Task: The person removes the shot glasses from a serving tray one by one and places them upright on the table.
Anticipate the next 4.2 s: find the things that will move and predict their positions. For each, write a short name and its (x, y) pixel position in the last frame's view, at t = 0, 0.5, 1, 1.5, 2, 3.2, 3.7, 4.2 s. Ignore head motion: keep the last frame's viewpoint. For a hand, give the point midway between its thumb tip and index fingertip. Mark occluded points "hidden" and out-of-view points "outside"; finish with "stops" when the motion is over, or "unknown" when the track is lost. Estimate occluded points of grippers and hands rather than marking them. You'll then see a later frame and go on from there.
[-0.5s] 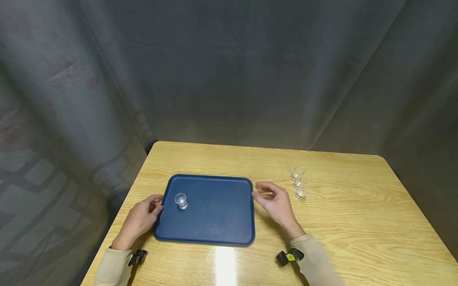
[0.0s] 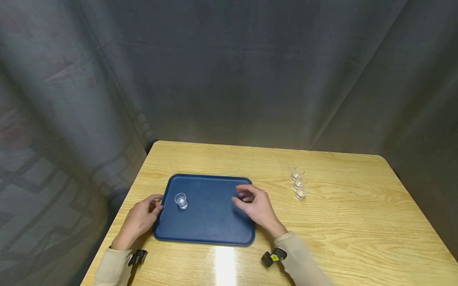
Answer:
clear shot glass: (181, 201) (181, 201) (181, 201) (181, 201) (181, 201) (182, 201) (186, 200) (201, 194)
right hand: (237, 196) (218, 201) (200, 202) (190, 203) (184, 201) (181, 202) (186, 200) (200, 196)

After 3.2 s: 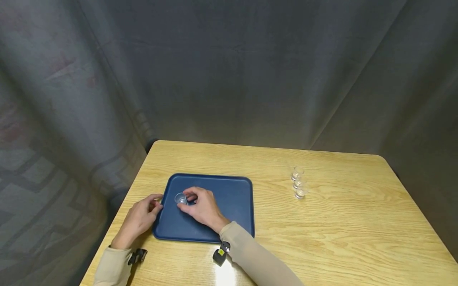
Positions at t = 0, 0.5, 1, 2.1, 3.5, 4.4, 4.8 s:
clear shot glass: (182, 200) (186, 199) (200, 193) (230, 193) (273, 198) (297, 201) (303, 202)
right hand: (180, 201) (186, 200) (200, 195) (231, 195) (277, 198) (303, 201) (308, 202)

